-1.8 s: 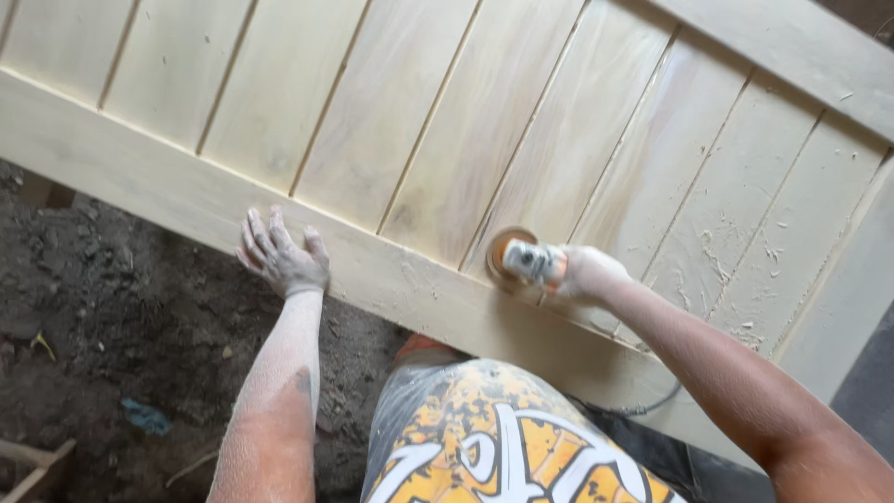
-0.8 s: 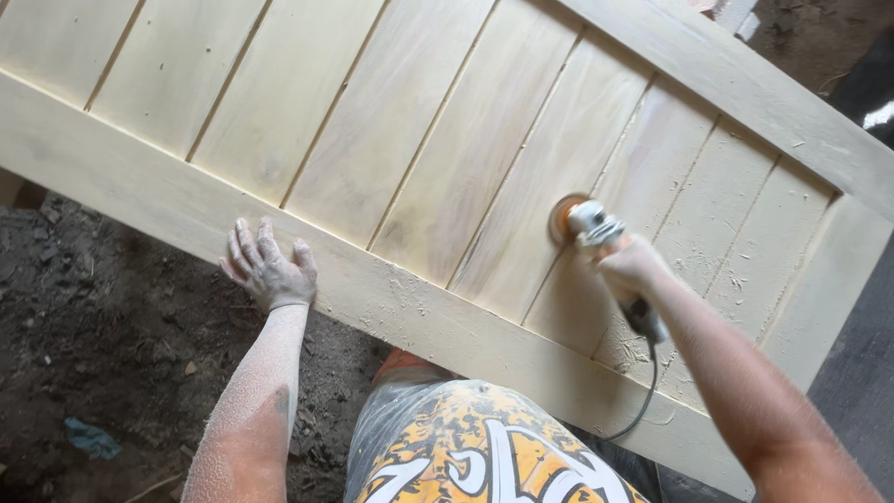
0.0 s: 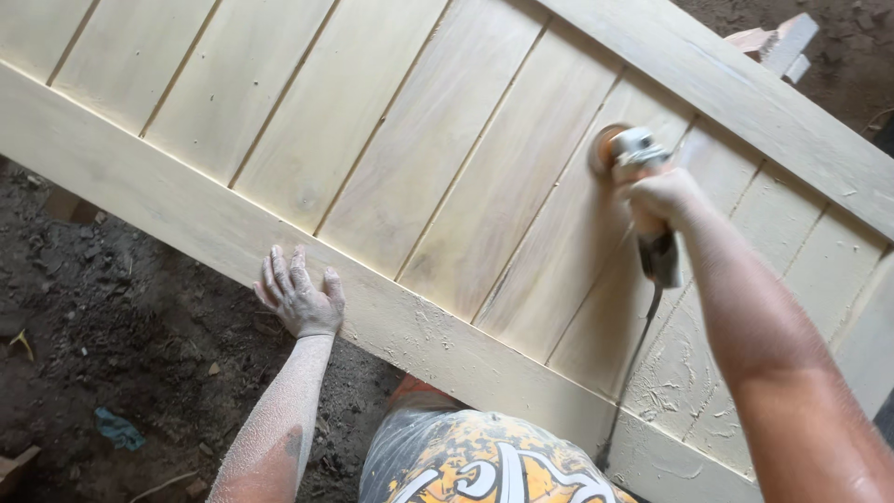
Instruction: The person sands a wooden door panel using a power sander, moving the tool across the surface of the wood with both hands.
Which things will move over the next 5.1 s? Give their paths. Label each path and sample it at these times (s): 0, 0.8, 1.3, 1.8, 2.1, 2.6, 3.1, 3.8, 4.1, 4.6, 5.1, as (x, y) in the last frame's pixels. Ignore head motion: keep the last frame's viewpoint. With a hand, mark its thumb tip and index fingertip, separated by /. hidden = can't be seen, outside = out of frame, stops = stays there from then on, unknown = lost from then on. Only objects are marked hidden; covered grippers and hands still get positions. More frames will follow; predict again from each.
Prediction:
orange corded disc sander: (644, 184) (498, 280) (584, 155) (562, 167) (479, 257) (487, 311) (675, 352) (684, 423) (674, 422) (629, 403) (605, 363)
left hand: (329, 266)/(298, 247) (330, 263)/(299, 241) (330, 269)/(299, 250) (329, 264)/(300, 243) (329, 271)/(301, 247) (328, 265)/(299, 244) (327, 266)/(298, 244) (407, 283)/(368, 273) (454, 315)/(418, 291) stops
right hand: (622, 196)/(633, 189) (497, 296)/(501, 272) (560, 178)/(579, 169) (538, 186)/(548, 174) (467, 281)/(476, 266) (481, 339)/(485, 313) (645, 351)/(657, 337) (656, 436)/(669, 414) (651, 435)/(661, 416) (617, 421)/(627, 404) (594, 380)/(606, 370)

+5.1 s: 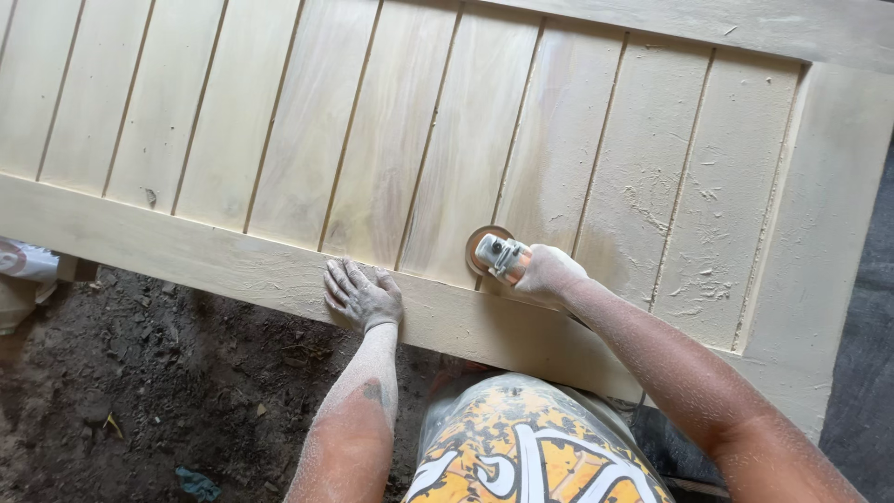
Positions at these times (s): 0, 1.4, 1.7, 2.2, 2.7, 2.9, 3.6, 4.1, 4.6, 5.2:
orange corded disc sander: (518, 267) (491, 271) (513, 281) (589, 302) (619, 225) (620, 197) (632, 143) (597, 267) (604, 243) (594, 249)
right hand: (509, 284)/(525, 275) (485, 291)/(495, 280) (500, 296)/(511, 286) (573, 321)/(580, 302) (601, 244)/(613, 229) (603, 215)/(620, 207) (611, 161)/(636, 150) (575, 278)/(596, 272) (589, 263)/(601, 257) (579, 267)/(592, 256)

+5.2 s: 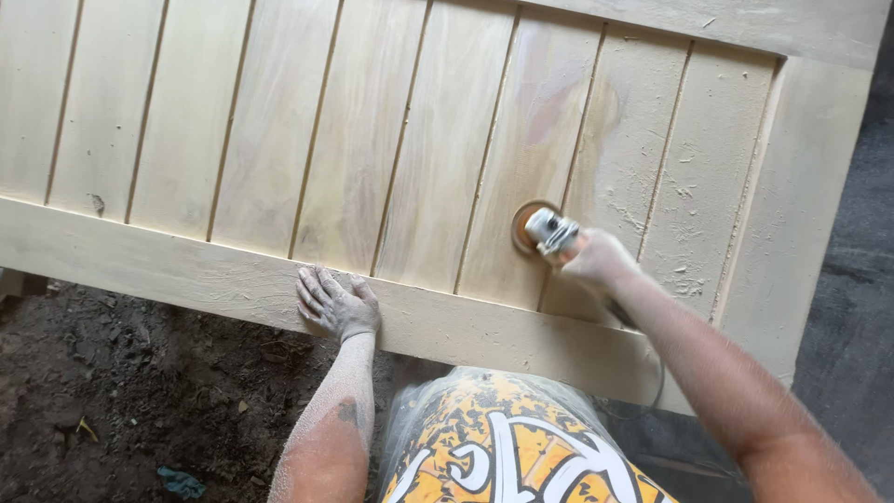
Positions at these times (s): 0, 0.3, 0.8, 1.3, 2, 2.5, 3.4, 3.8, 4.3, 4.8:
orange corded disc sander: (570, 250) (560, 298) (540, 256) (555, 163) (526, 198) (513, 271) (554, 106) (580, 88) (547, 242) (555, 297)
right hand: (555, 269)/(568, 257) (537, 312)/(554, 297) (521, 271)/(537, 258) (541, 186)/(550, 170) (506, 212)/(524, 205) (516, 294)/(519, 270) (534, 123)/(546, 107) (552, 97)/(577, 83) (536, 255)/(546, 248) (537, 315)/(554, 302)

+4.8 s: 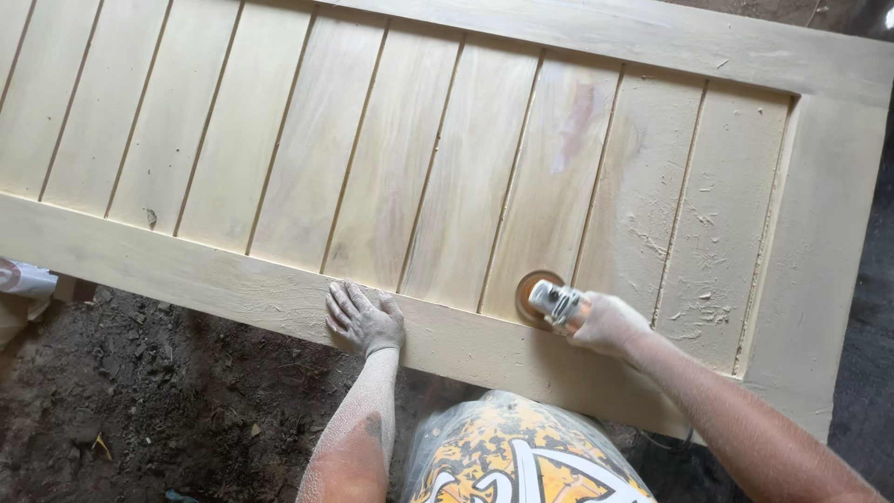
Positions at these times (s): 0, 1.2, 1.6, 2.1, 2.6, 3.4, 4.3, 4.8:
orange corded disc sander: (576, 314) (558, 250) (587, 172) (517, 293) (584, 319) (600, 162) (583, 256) (584, 170)
right hand: (558, 332)/(574, 320) (544, 267)/(550, 254) (563, 186)/(579, 180) (507, 309)/(519, 298) (570, 340)/(582, 328) (581, 178)/(595, 173) (568, 273)/(577, 264) (559, 180)/(578, 173)

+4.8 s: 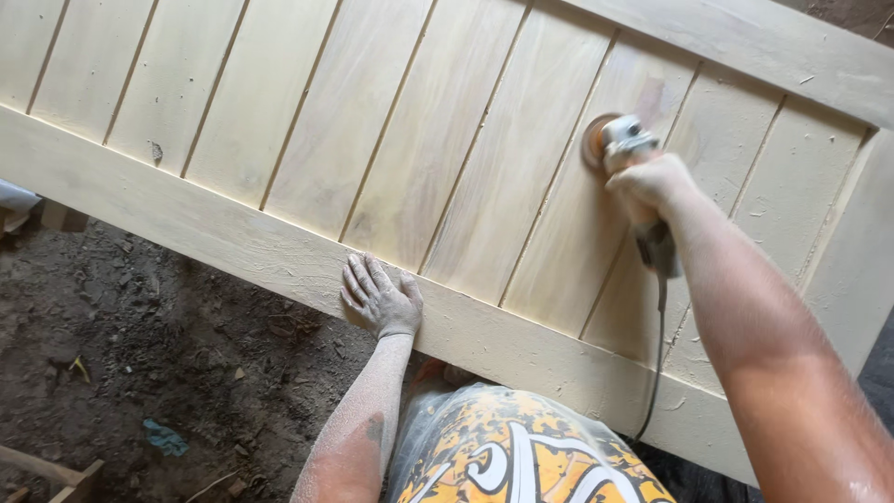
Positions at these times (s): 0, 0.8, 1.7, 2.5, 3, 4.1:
orange corded disc sander: (640, 179) (598, 335) (700, 156) (590, 307) outside outside
left hand: (402, 274)/(363, 254) (401, 272)/(361, 252) (402, 273)/(362, 253) (401, 278)/(361, 259) (406, 268)/(363, 245) outside
right hand: (612, 185)/(631, 180) (588, 359)/(592, 338) (672, 164)/(692, 155) (575, 320)/(584, 310) outside outside

